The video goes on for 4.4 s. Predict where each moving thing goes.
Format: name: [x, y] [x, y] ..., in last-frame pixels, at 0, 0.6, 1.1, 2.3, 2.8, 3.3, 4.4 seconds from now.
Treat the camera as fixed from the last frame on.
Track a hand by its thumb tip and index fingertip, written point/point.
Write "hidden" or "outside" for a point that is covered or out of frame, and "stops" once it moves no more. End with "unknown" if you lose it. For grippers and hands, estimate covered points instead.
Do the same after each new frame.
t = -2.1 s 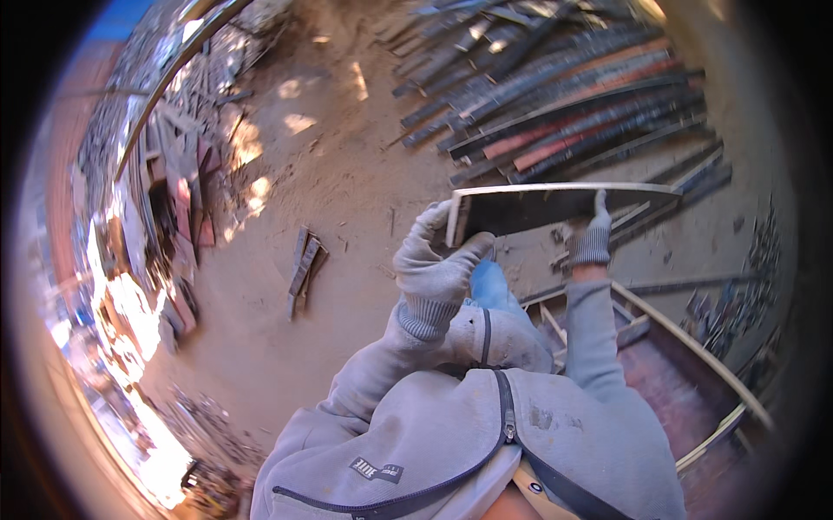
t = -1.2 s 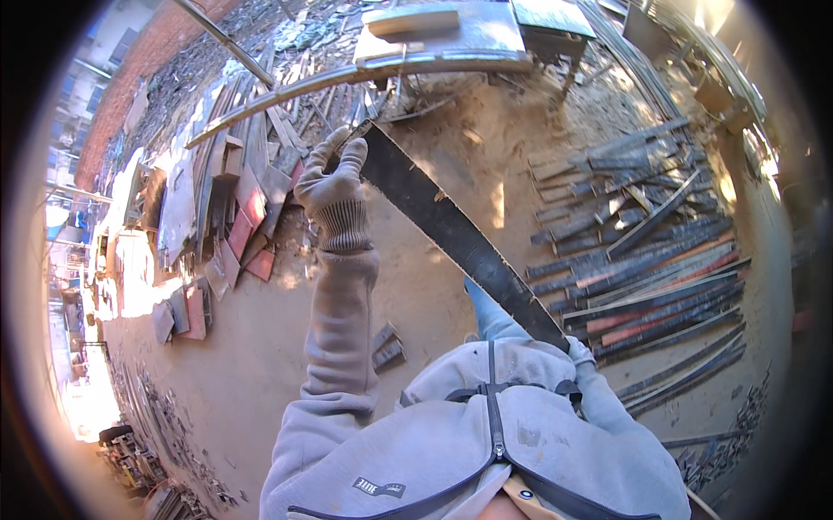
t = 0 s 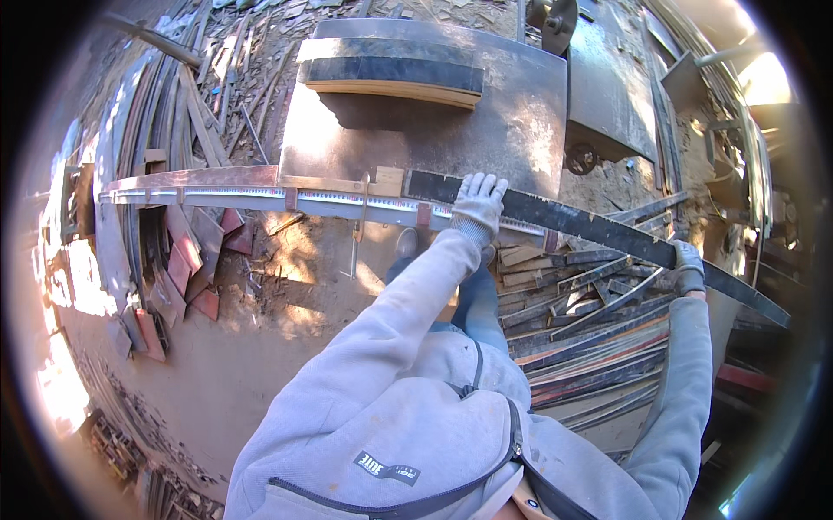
long black plywood strip: [592, 227] [550, 237] [562, 176] [564, 156] [536, 166] [533, 173] [575, 149]
sliding metal saw table with ruler fence: [427, 123] [468, 112] [499, 73] [519, 76] [515, 62] [482, 67] [554, 103]
left hand: [499, 204]/[502, 182] [485, 207]/[480, 184] [494, 152]/[493, 133] [496, 124]/[490, 111] [497, 131]/[495, 98] [479, 138]/[490, 121] [489, 115]/[489, 106]
right hand: [668, 268]/[673, 244] [636, 253]/[634, 231] [626, 219]/[640, 188] [619, 208]/[631, 180] [564, 171]/[574, 129] [586, 186]/[586, 152] [585, 170]/[590, 139]

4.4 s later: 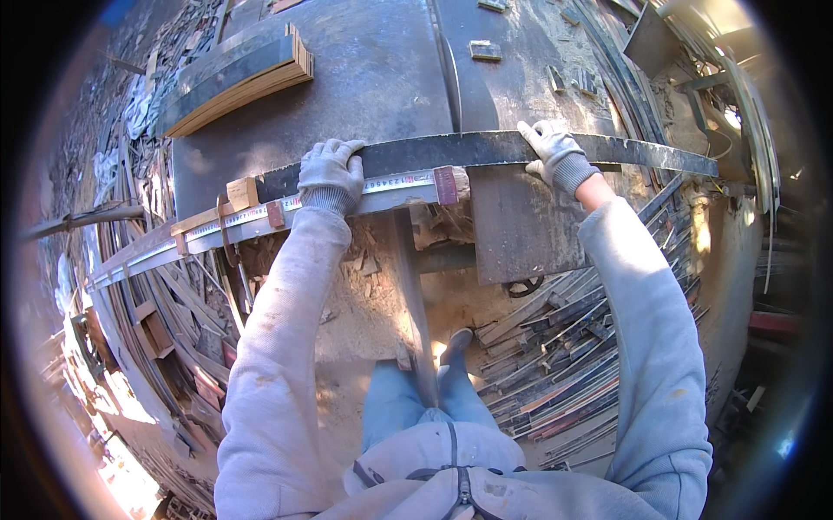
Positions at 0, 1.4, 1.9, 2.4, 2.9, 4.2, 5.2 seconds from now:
long black plywood strip: [534, 147] [588, 269] [604, 315] [619, 285] [619, 285] hidden hidden
pair of short black plywood boards: hidden [387, 325] [400, 351] [490, 374] [517, 372] [515, 204] [507, 205]
sliding metal saw table with ruler fence: [319, 91] [347, 292] stops
left hand: [356, 157]/[358, 144] [381, 328]/[376, 308] [385, 366]/[379, 348] [497, 376]/[491, 355] [550, 368]/[538, 353] [507, 175]/[501, 187] [500, 152]/[486, 166]
right hand: [533, 168]/[521, 122] [540, 423]/[555, 424] [548, 434]/[561, 437] [484, 424]/[546, 381] [493, 437]/[513, 402] [535, 274]/[561, 252] [524, 255]/[543, 237]

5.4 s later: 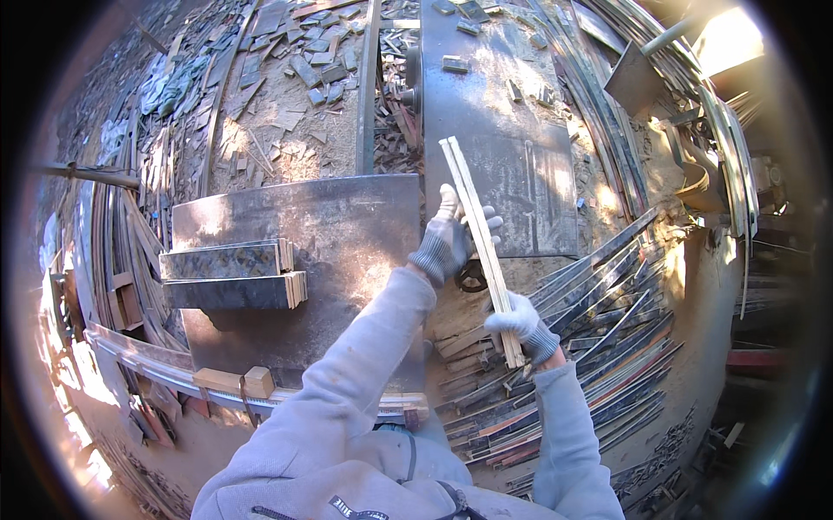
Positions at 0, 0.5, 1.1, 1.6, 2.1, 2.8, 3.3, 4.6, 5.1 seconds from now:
pair of short black plywood boards: [482, 247] [481, 250] [475, 212] [473, 203] [495, 252] [274, 243] [223, 254] [227, 294] [227, 294]
pair of short mottled plywood boards: [221, 263] [221, 263] [221, 263] [221, 263] [221, 263] [221, 263] hidden [216, 256] [201, 262]
left hand: [442, 184]/[482, 202] [466, 195]/[470, 206] [462, 170]/[457, 189] [456, 160]/[456, 177] [509, 234]/[480, 238] [252, 298]/[261, 304] [245, 275]/[259, 278] [248, 306]/[253, 312] [243, 306]/[246, 316]
right hand: [487, 324]/[486, 310] [496, 311]/[509, 282] [499, 289]/[526, 267] [497, 275]/[527, 248] [487, 346]/[511, 318] [357, 294]/[353, 246] [254, 258]/[254, 229] [270, 256]/[272, 232] [251, 267]/[252, 240]

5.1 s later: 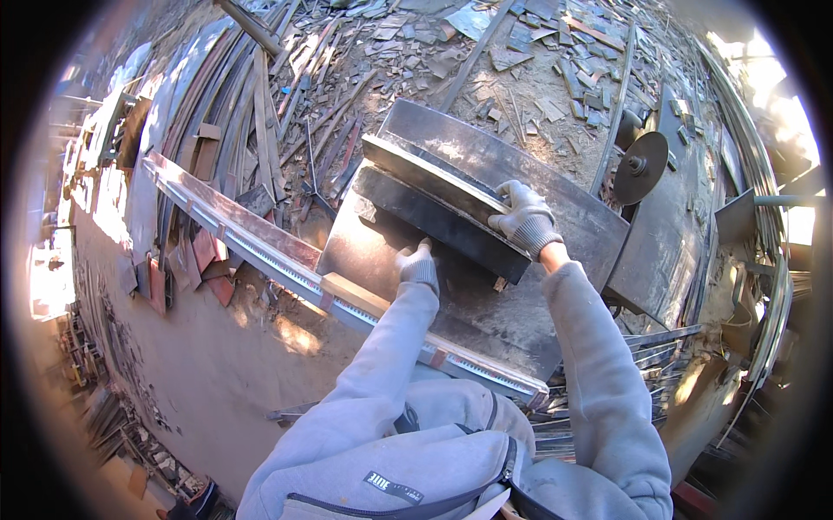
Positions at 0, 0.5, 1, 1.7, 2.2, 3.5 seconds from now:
pair of short mottled plywood boards: [440, 179] [569, 312] [628, 352] [625, 300] [629, 274] [638, 251]
left hand: [424, 237]/[411, 246] [601, 301]/[591, 299] [640, 397]/[649, 372] [640, 276]/[628, 277] [633, 246]/[628, 253] [643, 223]/[628, 227]
right hand: [493, 218]/[503, 194] [576, 385]/[576, 356] [561, 427]/[586, 402] [607, 365]/[624, 359] [628, 334]/[641, 327] [634, 309]/[651, 301]

